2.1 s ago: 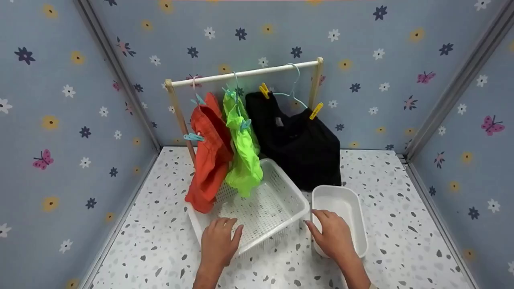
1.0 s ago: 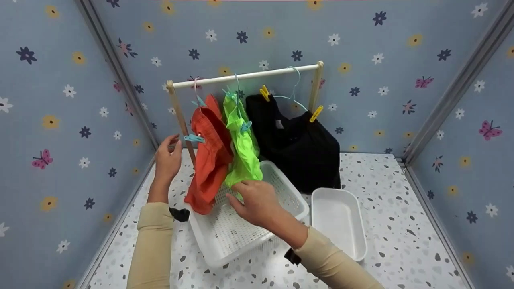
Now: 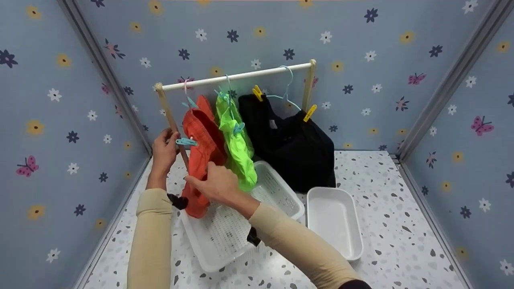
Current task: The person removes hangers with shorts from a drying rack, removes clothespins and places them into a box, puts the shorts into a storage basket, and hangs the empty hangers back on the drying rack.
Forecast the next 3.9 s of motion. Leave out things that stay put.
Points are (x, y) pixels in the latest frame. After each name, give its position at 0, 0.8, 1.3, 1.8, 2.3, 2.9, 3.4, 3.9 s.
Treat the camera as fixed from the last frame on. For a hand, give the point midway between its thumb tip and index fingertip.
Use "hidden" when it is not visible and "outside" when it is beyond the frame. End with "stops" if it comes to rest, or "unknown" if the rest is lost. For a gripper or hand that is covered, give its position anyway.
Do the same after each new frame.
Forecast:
red-orange shorts: (202, 154) (209, 157) (203, 159) (211, 157) (217, 159) (234, 174) (246, 181) (247, 184)
pink wire hanger: (190, 107) (196, 107) (185, 112) (196, 105) (203, 105) (221, 119) (231, 131) (234, 135)
blue clothespin: (186, 142) (207, 138) (200, 139) (209, 131) (219, 135) (242, 148) (257, 159) (264, 161)
blue clothespin: (190, 104) (181, 106) (165, 116) (177, 109) (181, 110) (197, 124) (207, 139) (207, 146)
right hand: (192, 173) (223, 162) (216, 158) (223, 151) (238, 156) (262, 170) (278, 176) (284, 173)

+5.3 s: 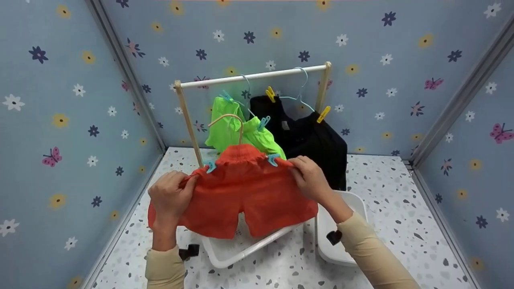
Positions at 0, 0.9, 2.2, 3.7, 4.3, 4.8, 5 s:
red-orange shorts: (241, 191) (240, 206) (241, 221) stops
pink wire hanger: (240, 144) (235, 167) (258, 195) (262, 195) stops
blue clothespin: (273, 160) (268, 178) (278, 205) (316, 200) (332, 201) stops
blue clothespin: (210, 167) (210, 193) (231, 216) (233, 216) stops
left hand: (186, 175) (187, 203) (203, 220) (207, 219) (206, 220) stops
right hand: (280, 162) (270, 175) (273, 202) (312, 195) (323, 191) stops

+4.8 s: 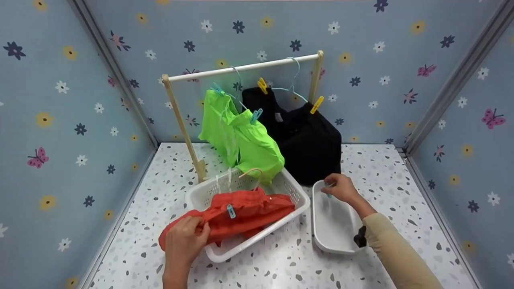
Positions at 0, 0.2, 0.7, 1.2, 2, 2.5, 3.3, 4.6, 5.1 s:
pink wire hanger: (257, 188) (258, 187) (258, 185) (260, 184) (264, 183) (271, 184) (285, 186) (282, 185) (275, 189)
blue clothespin: (329, 191) (329, 190) (330, 192) (330, 202) stops
blue clothespin: (231, 211) (233, 211) (235, 208) (236, 206) (242, 203) (249, 204) (259, 208) (263, 205) (278, 205)
left hand: (199, 219) (199, 219) (202, 216) (203, 213) (208, 210) (215, 209) (225, 213) (220, 214) (218, 216)
right hand: (317, 182) (316, 182) (320, 183) (321, 179) (313, 172) (278, 188) (256, 203) (262, 202) (275, 202)

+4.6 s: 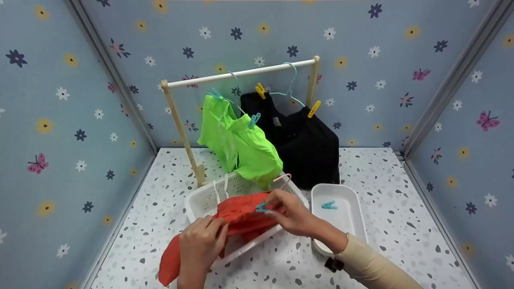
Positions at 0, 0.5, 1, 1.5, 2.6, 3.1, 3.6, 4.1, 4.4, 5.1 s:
pink wire hanger: (280, 189) (274, 192) (271, 192) (270, 190) (264, 184) (263, 184) (263, 184) (262, 184) (261, 182) (256, 188)
blue clothespin: (262, 208) (278, 209) (297, 210) (313, 201) (322, 197) (323, 197) (318, 209) stops
left hand: (219, 218) (217, 220) (214, 220) (213, 216) (210, 208) (211, 209) (210, 211) (210, 210) (211, 209) (228, 209)
right hand: (261, 205) (273, 205) (289, 205) (302, 197) (312, 192) (314, 191) (312, 191) (310, 190) (308, 186) (295, 193)

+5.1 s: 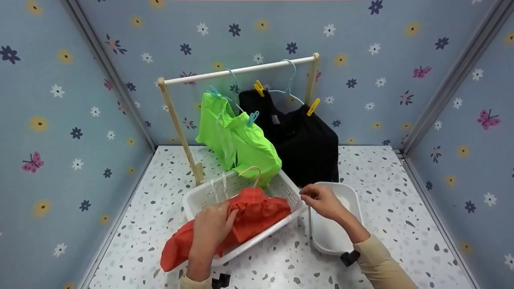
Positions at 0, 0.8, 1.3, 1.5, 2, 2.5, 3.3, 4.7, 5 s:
red-orange shorts: (242, 217) (231, 214) (234, 210) (236, 206) (241, 204) (245, 205) (241, 205) (232, 211) (229, 209)
pink wire hanger: (255, 187) (227, 183) (237, 173) (239, 169) (224, 164) (230, 163) (221, 173) (209, 177) (201, 175)
left hand: (226, 208) (204, 202) (211, 191) (213, 186) (202, 183) (208, 181) (209, 187) (195, 185) (192, 183)
right hand: (294, 192) (274, 186) (273, 183) (282, 178) (306, 170) (304, 174) (289, 178) (294, 195) (288, 192)

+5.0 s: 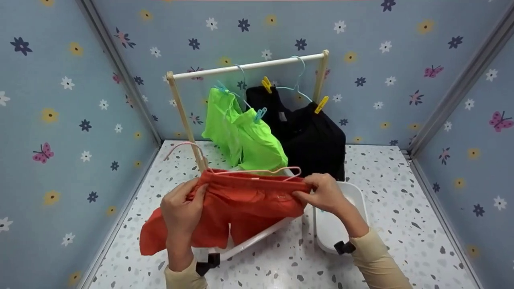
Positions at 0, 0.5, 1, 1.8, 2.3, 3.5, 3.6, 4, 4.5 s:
red-orange shorts: (234, 205) (238, 202) (241, 201) (257, 199) (260, 199) (257, 204) (256, 204) (250, 208) (248, 211)
pink wire hanger: (208, 169) (221, 162) (239, 163) (278, 160) (286, 160) (304, 161) (307, 160) stops
left hand: (199, 177) (211, 170) (225, 168) (261, 163) (255, 164) (231, 170) (228, 171) (214, 176) (202, 170)
right hand: (293, 190) (298, 181) (310, 168) (312, 181) (325, 181) (346, 182) (348, 183) stops

